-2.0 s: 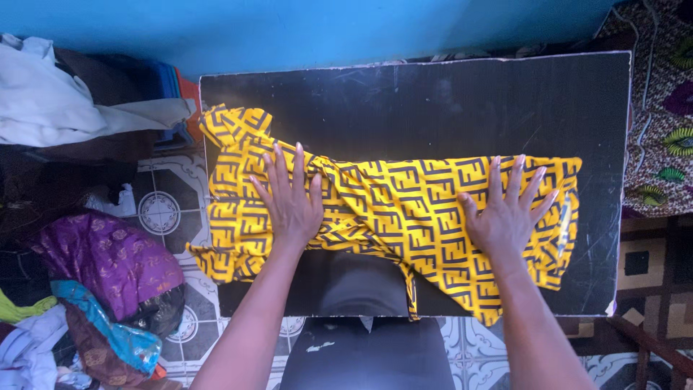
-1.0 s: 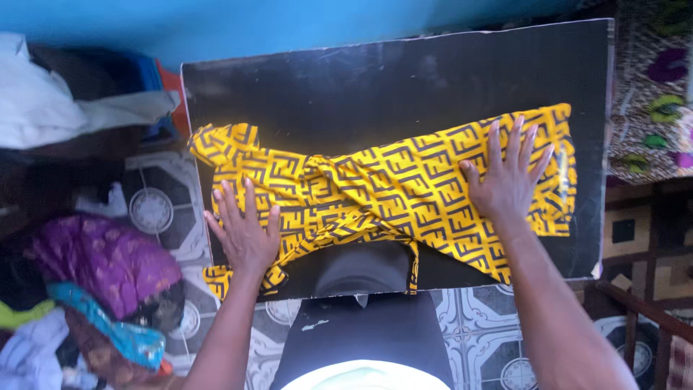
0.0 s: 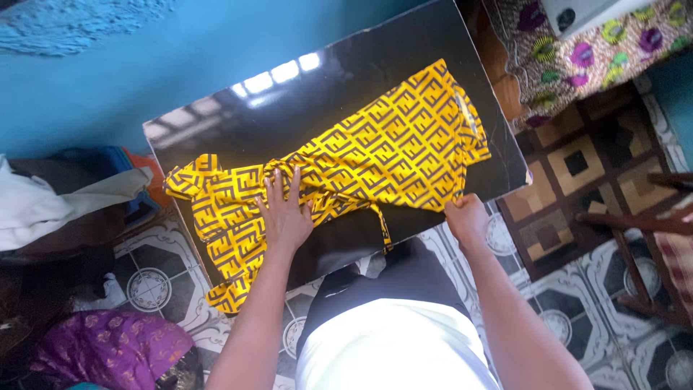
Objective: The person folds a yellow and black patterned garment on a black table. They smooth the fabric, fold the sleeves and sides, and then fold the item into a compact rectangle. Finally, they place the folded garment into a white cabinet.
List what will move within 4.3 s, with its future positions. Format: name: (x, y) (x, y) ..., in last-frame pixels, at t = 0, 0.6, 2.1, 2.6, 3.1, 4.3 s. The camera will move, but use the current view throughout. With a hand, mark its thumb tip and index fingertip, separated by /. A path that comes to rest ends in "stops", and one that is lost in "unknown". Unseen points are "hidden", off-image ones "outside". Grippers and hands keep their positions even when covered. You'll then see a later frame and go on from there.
yellow and black patterned garment: (341, 173) (353, 173) (342, 156) (346, 156) (333, 168) (344, 162)
left hand: (309, 204)/(295, 168) (317, 201)/(299, 161) (371, 149)/(334, 125) (371, 149)/(333, 124) (328, 157)/(285, 148) (305, 163)/(275, 150)
right hand: (446, 203)/(457, 207) (450, 230)/(465, 218) (424, 109)/(437, 71) (373, 154)/(369, 112) (393, 130)/(403, 91) (434, 237)/(412, 198)

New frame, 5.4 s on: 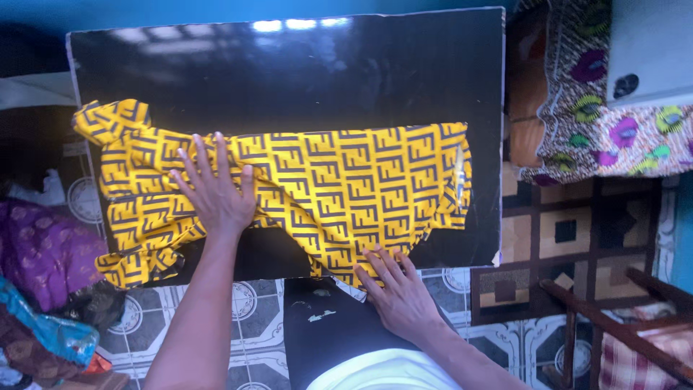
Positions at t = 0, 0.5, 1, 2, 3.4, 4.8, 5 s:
yellow and black patterned garment: (295, 184) (290, 189) (284, 181) (281, 187) (278, 179) stops
left hand: (247, 167)/(217, 137) (242, 169)/(214, 138) (235, 169)/(221, 138) (258, 201)/(266, 190) (239, 142)/(227, 144) (321, 164)/(324, 143) (343, 171)/(328, 132)
right hand: (372, 300)/(360, 267) (382, 283)/(362, 263) (406, 162)/(420, 143) (425, 253)/(390, 251) (425, 135)/(446, 103) (369, 171)/(373, 140) (354, 177)/(366, 134)

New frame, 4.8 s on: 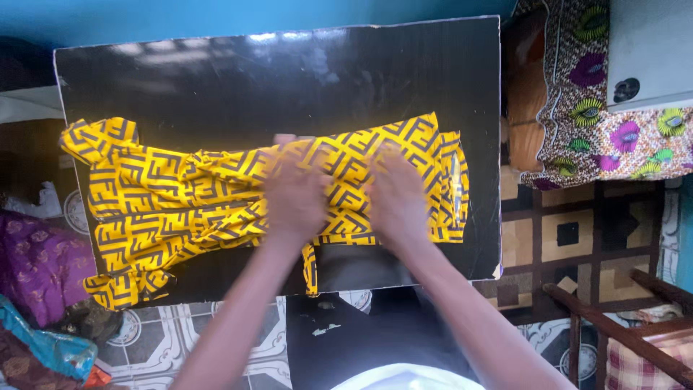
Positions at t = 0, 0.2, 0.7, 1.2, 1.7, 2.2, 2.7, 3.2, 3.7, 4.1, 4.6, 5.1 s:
left hand: (322, 183)/(324, 162) (344, 189)/(328, 151) (284, 184)/(254, 149) (285, 187)/(255, 152) (284, 186)/(253, 151) (272, 185)/(249, 150) (270, 185)/(250, 156) (274, 185)/(249, 154) (331, 203)/(306, 168) (323, 203)/(304, 163) (275, 192)/(249, 155) (271, 195)/(247, 157)
right hand: (369, 189)/(373, 159) (355, 194)/(366, 152) (386, 185)/(430, 148) (400, 192)/(431, 154) (424, 135)/(439, 130) (426, 225)/(423, 214) (405, 240)/(406, 221) (336, 232)/(354, 180) (369, 236)/(382, 192) (370, 233)/(385, 187) (349, 228)/(370, 174) (292, 222)/(305, 162)

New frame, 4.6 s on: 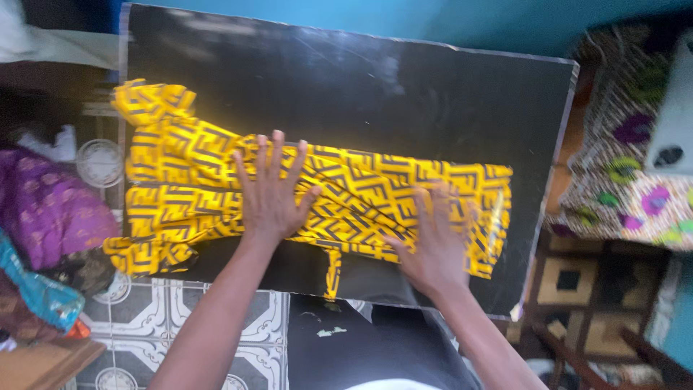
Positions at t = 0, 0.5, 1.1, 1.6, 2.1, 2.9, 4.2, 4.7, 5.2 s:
left hand: (318, 187)/(301, 144) (313, 189)/(298, 145) (311, 185)/(295, 144) (310, 184)/(293, 141) (307, 186)/(291, 141) (308, 183)/(292, 140) (376, 219)/(370, 170) (241, 194)/(211, 150) (160, 179)/(130, 148)
right hand: (385, 240)/(419, 191) (328, 220)/(354, 163) (343, 229)/(371, 185) (488, 240)/(554, 222) (317, 222)/(344, 169) (396, 225)/(439, 196) (413, 231)/(443, 196) stops

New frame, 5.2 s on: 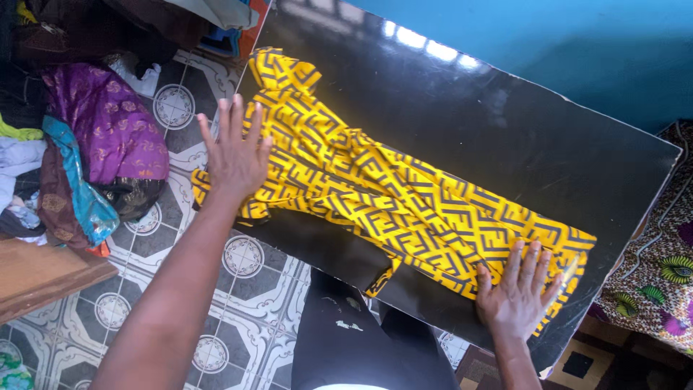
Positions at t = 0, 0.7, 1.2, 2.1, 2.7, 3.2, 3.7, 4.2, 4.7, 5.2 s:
yellow and black patterned garment: (398, 206) (398, 206) (398, 206) (406, 204) (358, 178) (361, 178) (359, 174) (358, 180) (356, 182) (347, 185)
left hand: (270, 140)/(257, 104) (322, 146)/(308, 95) (311, 195)/(300, 169) (330, 224)/(326, 217) (372, 195)/(370, 182) (371, 209)/(360, 180) (391, 201)/(401, 164) (395, 202)/(405, 159) (385, 198)/(385, 162) (355, 227)/(331, 224)
right hand: (483, 268)/(523, 243) (467, 246)/(513, 219) (551, 282)/(586, 298) (544, 275)/(573, 268) (345, 229)/(365, 217) (410, 220)/(449, 196) (400, 202)/(426, 173) (444, 214)/(477, 187) (442, 248)/(454, 240) (429, 251)/(421, 249)

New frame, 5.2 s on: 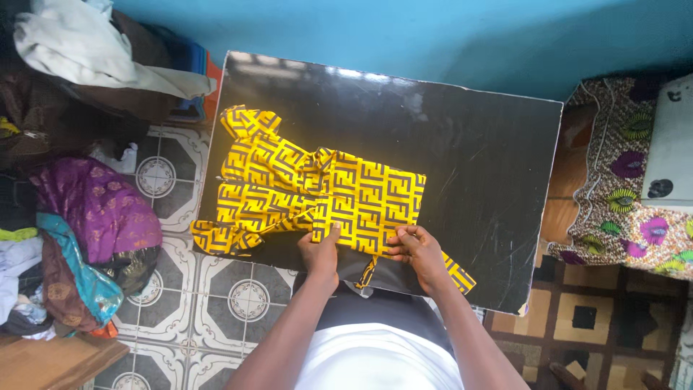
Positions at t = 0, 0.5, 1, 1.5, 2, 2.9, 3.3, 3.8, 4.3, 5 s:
yellow and black patterned garment: (322, 195) (319, 194) (326, 191) (316, 192) (322, 192) (386, 213) (382, 213) (382, 208) (376, 205) (377, 203)
left hand: (338, 228)/(319, 232) (352, 221)/(345, 213) (433, 264)/(428, 245) (327, 197)/(330, 192) (413, 228)/(407, 210) (408, 221)/(404, 188) (389, 214)/(377, 177) (353, 189)/(329, 157) (345, 185)/(327, 155) (336, 178)/(323, 149)
right hand: (402, 231)/(397, 232) (412, 229)/(406, 226) (452, 226)/(443, 205) (391, 209)/(389, 203) (464, 217)/(432, 208) (428, 237)/(449, 204) (447, 244)/(476, 213) (450, 241)/(479, 211) (468, 246)/(470, 229) (443, 236)/(463, 210)

